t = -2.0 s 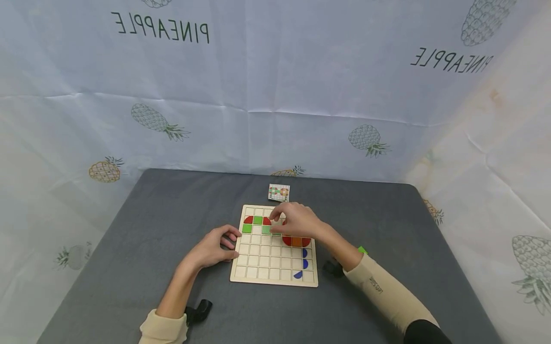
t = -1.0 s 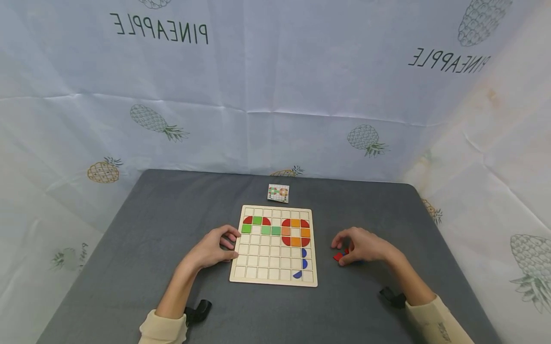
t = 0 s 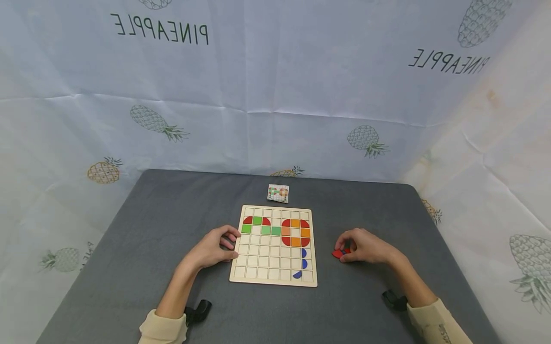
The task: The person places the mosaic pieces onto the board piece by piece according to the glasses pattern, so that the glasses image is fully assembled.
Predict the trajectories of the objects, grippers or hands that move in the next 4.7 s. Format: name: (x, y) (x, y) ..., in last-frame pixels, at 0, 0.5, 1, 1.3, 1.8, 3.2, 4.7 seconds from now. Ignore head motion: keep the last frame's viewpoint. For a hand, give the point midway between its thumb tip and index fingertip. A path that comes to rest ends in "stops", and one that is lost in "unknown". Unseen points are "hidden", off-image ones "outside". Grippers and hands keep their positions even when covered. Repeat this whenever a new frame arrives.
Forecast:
red quarter-circle piece: (337, 254) (316, 234) (275, 228) (256, 231) (245, 237) stops
right hand: (340, 259) (317, 240) (275, 233) (255, 237) (244, 243) (273, 238) (362, 255)

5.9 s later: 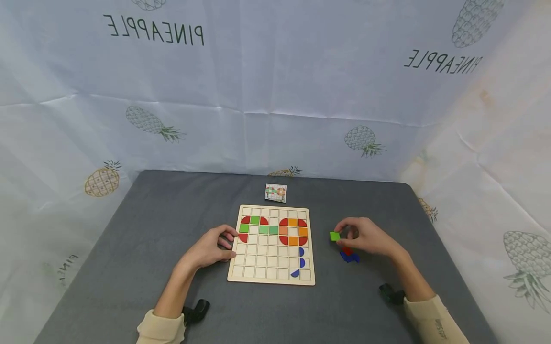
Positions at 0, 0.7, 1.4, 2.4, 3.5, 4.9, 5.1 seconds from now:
green square piece: (335, 236) (276, 232) (256, 243) stops
red quarter-circle piece: (347, 251) (347, 251) (347, 251) hidden (351, 247) (331, 237) (318, 236)
right hand: (338, 242) (277, 238) (256, 248) (292, 237) (352, 253) (331, 243) (318, 242)

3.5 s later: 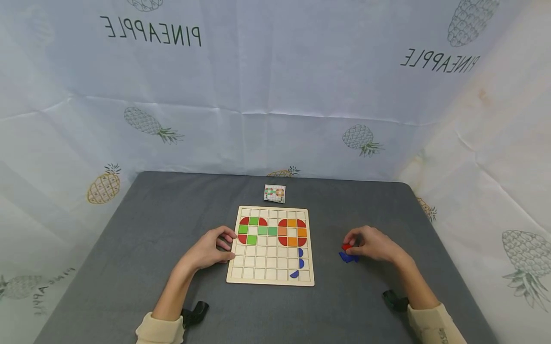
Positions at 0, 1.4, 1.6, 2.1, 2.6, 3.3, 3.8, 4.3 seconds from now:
red quarter-circle piece: (347, 247) (327, 236) (313, 235) (286, 231) (275, 230) (272, 230) (269, 232) (264, 238)
right hand: (347, 252) (326, 242) (313, 241) (285, 235) (273, 234) (270, 235) (268, 235) (263, 241)

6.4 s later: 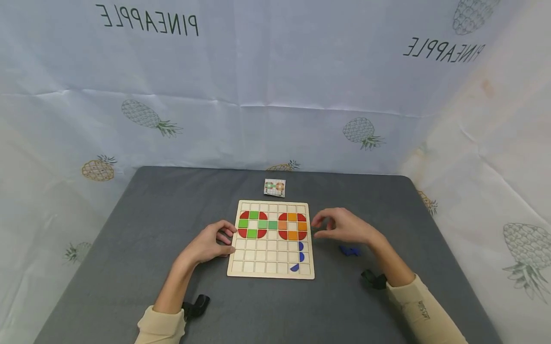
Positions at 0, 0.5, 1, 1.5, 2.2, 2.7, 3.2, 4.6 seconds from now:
blue semicircle piece: (343, 250) (343, 249) (341, 246) (330, 240) (274, 231) (243, 238) (244, 245) (243, 244)
right hand: (315, 235) (342, 252) (343, 252) (330, 246) (273, 236) (242, 242) (241, 245) (274, 235)

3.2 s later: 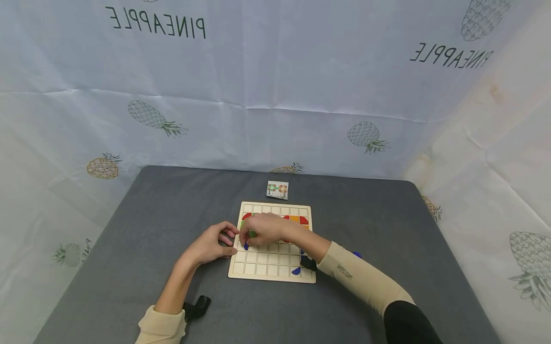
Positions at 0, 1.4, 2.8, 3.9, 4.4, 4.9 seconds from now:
blue semicircle piece: (357, 254) hidden (357, 254) (264, 243) (242, 254) (243, 256)
right hand: (243, 247) (276, 238) (359, 259) (263, 248) (239, 258) (249, 251)

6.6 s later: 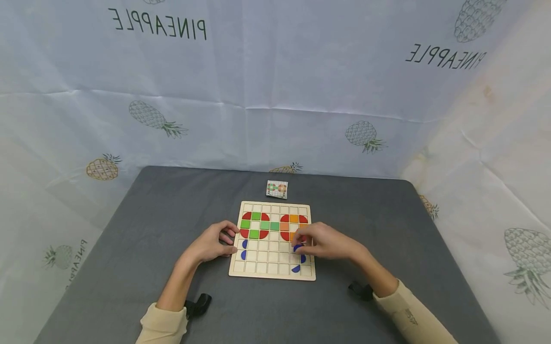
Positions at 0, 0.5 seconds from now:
blue semicircle piece: (298, 247) (255, 263)
right hand: (295, 254) (252, 266)

